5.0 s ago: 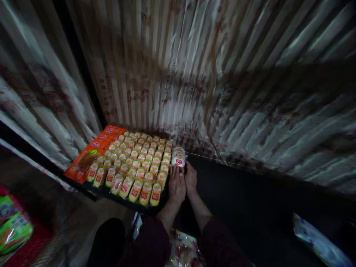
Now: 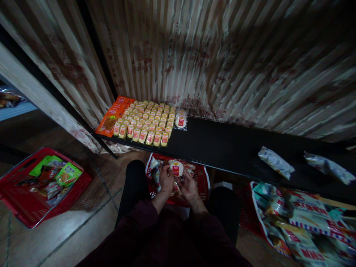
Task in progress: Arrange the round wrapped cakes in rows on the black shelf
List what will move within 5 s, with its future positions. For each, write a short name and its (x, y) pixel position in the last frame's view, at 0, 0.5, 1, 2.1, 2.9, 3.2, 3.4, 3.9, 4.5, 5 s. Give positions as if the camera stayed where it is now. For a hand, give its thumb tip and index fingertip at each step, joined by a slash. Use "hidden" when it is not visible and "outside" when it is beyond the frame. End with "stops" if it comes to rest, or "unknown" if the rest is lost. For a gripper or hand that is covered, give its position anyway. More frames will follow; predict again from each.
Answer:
round wrapped white cake with red label: (176, 169) (173, 167) (171, 173) (174, 175) (177, 167) (178, 164) (180, 161) (183, 150) (185, 139) (185, 132)
left hand: (170, 170)/(171, 167) (175, 171)/(174, 168) (167, 172)/(169, 173) (172, 177)/(169, 174) (171, 170)/(171, 164) (172, 166)/(172, 160) (173, 163)/(172, 158) (175, 153)/(176, 149) (176, 143)/(179, 139) (180, 139)/(181, 132)
right hand: (183, 171)/(182, 168) (177, 174)/(176, 169) (177, 176)/(176, 171) unknown

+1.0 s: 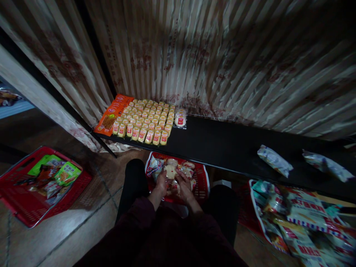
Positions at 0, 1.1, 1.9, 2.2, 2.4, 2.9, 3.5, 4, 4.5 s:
round wrapped white cake with red label: (170, 172) (174, 173) (177, 166) (178, 162) (179, 160) (182, 148) (184, 138) (185, 130) (185, 125)
left hand: (167, 171)/(169, 171) (171, 176)/(169, 172) (171, 169)/(170, 163) (171, 165)/(172, 159) (172, 162)/(172, 157) (174, 151)/(175, 148) (175, 142)/(178, 137) (179, 138)/(181, 131) (181, 133)/(180, 126)

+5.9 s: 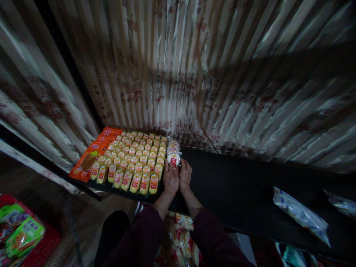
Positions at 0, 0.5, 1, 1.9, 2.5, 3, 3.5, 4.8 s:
left hand: (174, 167)/(172, 161) (175, 168)/(175, 162) (174, 167)/(174, 162) (175, 180)/(177, 174) (165, 244)/(167, 239) outside outside outside/(165, 241)
right hand: (178, 167)/(180, 160) (179, 166)/(181, 158) (178, 165)/(180, 157) (178, 178)/(177, 171) (177, 244)/(174, 233) outside/(168, 266) outside (176, 251)/(175, 238)

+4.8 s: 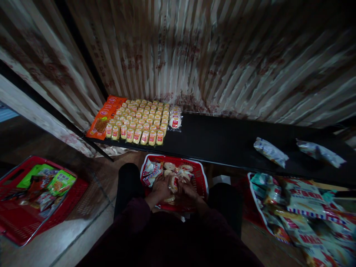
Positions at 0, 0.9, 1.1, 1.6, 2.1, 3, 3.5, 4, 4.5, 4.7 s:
round wrapped white cake with red label: (174, 183) (170, 178) (170, 176) (175, 179) (172, 189) (172, 180) (172, 179) (177, 176) (178, 172) (174, 173)
left hand: (171, 190)/(171, 177) (165, 177)/(167, 170) (164, 179)/(162, 166) (171, 181)/(171, 178) (170, 179)/(169, 179) (167, 177)/(166, 175) (167, 180)/(167, 175) (173, 178)/(172, 174) (179, 176)/(174, 168) (179, 176)/(175, 168)

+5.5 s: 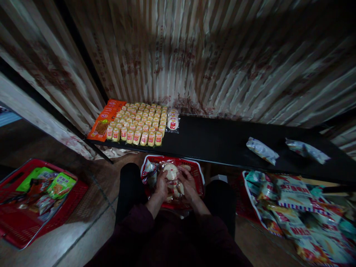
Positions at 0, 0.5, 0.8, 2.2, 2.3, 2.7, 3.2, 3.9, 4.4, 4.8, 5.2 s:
round wrapped white cake with red label: (171, 172) (173, 170) (177, 168) (175, 153) (175, 150) (176, 142) (177, 134) (176, 129) (173, 127) stops
left hand: (168, 170)/(168, 169) (170, 168)/(171, 166) (172, 169)/(173, 164) (169, 158)/(169, 154) (169, 156)/(170, 151) (170, 150)/(171, 142) (173, 142)/(174, 135) (176, 143)/(177, 132) stops
right hand: (177, 173)/(178, 167) (179, 171)/(176, 168) (181, 168)/(176, 165) (181, 153)/(179, 151) (181, 151)/(180, 149) (181, 145)/(182, 142) (182, 138)/(182, 134) (180, 131)/(180, 128) (179, 130)/(178, 127) stops

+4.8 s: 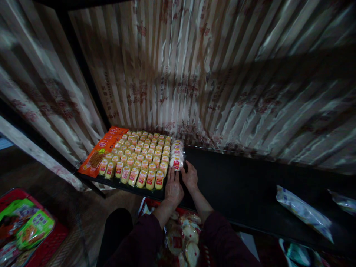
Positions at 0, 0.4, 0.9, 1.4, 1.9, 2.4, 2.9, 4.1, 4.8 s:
left hand: (178, 185)/(178, 171) (178, 185)/(178, 170) (178, 183)/(180, 176) (177, 195)/(179, 183) (177, 188)/(180, 176) (177, 186)/(181, 175) (178, 188)/(181, 180) (166, 254)/(170, 230) (167, 248)/(171, 236)
right hand: (182, 167)/(184, 161) (181, 166)/(181, 160) (182, 175)/(182, 169) (184, 183)/(182, 174) (183, 174)/(180, 165) (182, 174)/(180, 165) (183, 182)/(179, 175) (177, 248)/(175, 235) (181, 243)/(177, 231)

